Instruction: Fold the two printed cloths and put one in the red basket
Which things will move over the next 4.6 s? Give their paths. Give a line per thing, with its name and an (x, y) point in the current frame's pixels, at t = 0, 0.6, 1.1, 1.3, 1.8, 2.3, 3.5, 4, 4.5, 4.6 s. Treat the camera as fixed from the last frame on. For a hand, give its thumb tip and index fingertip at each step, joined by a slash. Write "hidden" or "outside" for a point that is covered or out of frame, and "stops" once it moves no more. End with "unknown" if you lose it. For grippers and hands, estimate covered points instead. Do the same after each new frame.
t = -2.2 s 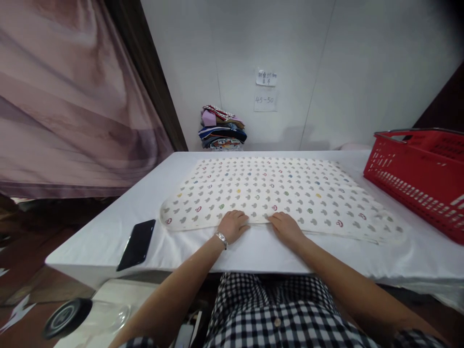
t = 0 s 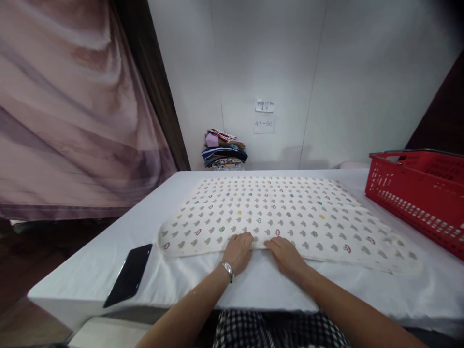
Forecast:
white mushroom-print cloth: (274, 214) (273, 215) (277, 215) (278, 213) (276, 213) (279, 213) (284, 213) (278, 212) stops
left hand: (249, 248)/(253, 243) (236, 254)/(243, 255) (227, 253)/(232, 257) (228, 254)/(232, 258) (218, 251)/(223, 251) (198, 255)/(204, 255) (176, 251)/(183, 250) (175, 255)/(170, 262) (180, 253)/(185, 258) (179, 255)/(183, 261)
right hand: (273, 250)/(264, 246) (269, 257)/(263, 257) (267, 261)/(262, 262) (266, 258)/(259, 257) (268, 263)/(259, 260) (268, 266)/(259, 265) (265, 265)/(261, 268) (265, 270)/(260, 270) stops

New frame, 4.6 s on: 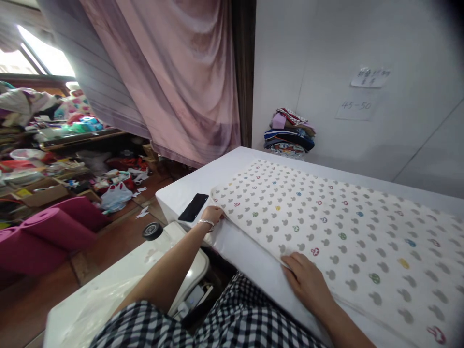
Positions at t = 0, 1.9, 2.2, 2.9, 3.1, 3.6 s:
white mushroom-print cloth: (328, 220) (329, 224) (314, 222) (292, 203) stops
left hand: (221, 211)/(223, 216) (217, 203)/(214, 210) (213, 200)/(208, 206) unknown
right hand: (288, 268)/(281, 262) (287, 267)/(279, 262) (284, 265)/(281, 264) outside/(416, 334) outside outside

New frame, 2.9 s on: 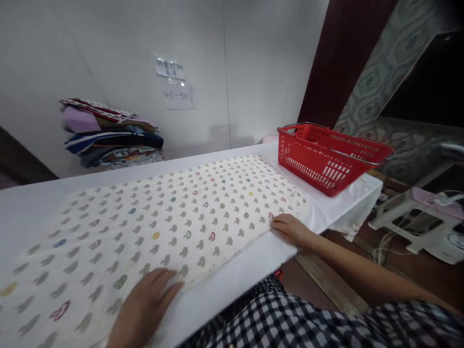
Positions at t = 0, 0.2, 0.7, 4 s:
white mushroom-print cloth: (167, 220) (167, 221) (168, 222) (237, 206)
right hand: (277, 230)/(269, 228) (284, 224)/(277, 223) (291, 221)/(286, 225) (271, 214)/(266, 211)

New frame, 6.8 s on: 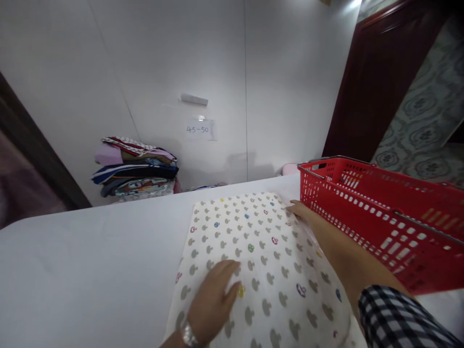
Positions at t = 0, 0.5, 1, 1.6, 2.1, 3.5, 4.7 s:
white mushroom-print cloth: (254, 263) (247, 280) (247, 280) (248, 278) (251, 285) (151, 148) (139, 297)
left hand: (235, 287)/(240, 268) (178, 333)/(171, 307) outside/(175, 318) outside/(176, 322) outside outside outside
right hand: (286, 205)/(286, 204) (318, 261)/(318, 241) (356, 295)/(350, 266) (355, 304)/(359, 289) (356, 306)/(356, 297) (270, 121)/(269, 112) (234, 333)/(231, 306)

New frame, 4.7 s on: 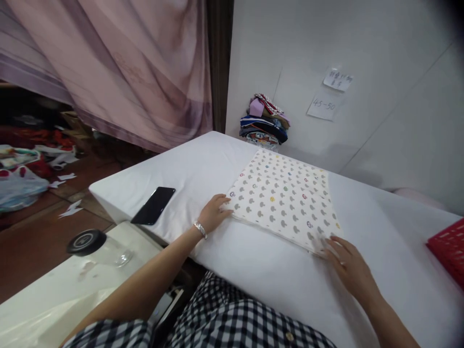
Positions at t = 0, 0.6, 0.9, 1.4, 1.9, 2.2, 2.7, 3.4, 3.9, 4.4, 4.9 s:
left hand: (231, 211)/(230, 202) (226, 213)/(230, 211) (249, 219)/(254, 218) (264, 221)/(266, 222) (270, 227)/(270, 224) (270, 225)/(270, 225) (271, 228)/(270, 230) (280, 227)/(274, 233) (276, 236)/(274, 238) (276, 235)/(275, 237) (258, 227)/(258, 230)
right hand: (329, 253)/(326, 242) (319, 256)/(313, 245) (298, 244)/(293, 235) (287, 238)/(283, 229) (292, 235)/(285, 231) (291, 236)/(284, 230) (294, 235)/(286, 229) (294, 233)/(287, 228) (292, 240)/(284, 233) stops

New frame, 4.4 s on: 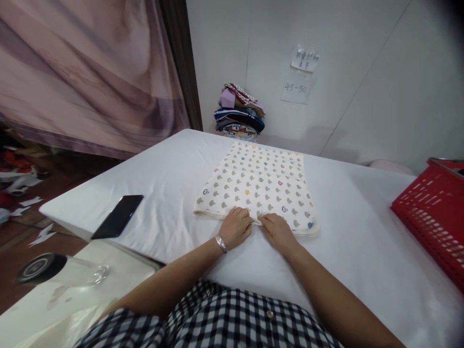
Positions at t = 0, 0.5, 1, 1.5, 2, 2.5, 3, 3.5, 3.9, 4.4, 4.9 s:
white mushroom-print cloth: (261, 184) (263, 186) (263, 187) (263, 188) (263, 187) (264, 188) (258, 185) (250, 184) stops
left hand: (250, 225)/(250, 227) (233, 220)/(233, 224) (224, 223)/(225, 225) (212, 223)/(214, 225) (210, 223)/(215, 222) (201, 220)/(208, 218) (207, 220)/(216, 214) (239, 229)/(244, 215) (244, 230)/(249, 216) (291, 238)/(292, 222) (304, 231)/(302, 226)
right hand: (263, 226)/(257, 220) (265, 226)/(257, 221) (264, 228)/(256, 223) (264, 229)/(256, 224) (264, 229)/(256, 224) (264, 228)/(257, 224) (262, 226)/(256, 223) (305, 229)/(299, 226) (317, 221)/(317, 226) (314, 216)/(318, 210) (322, 224)/(322, 224)

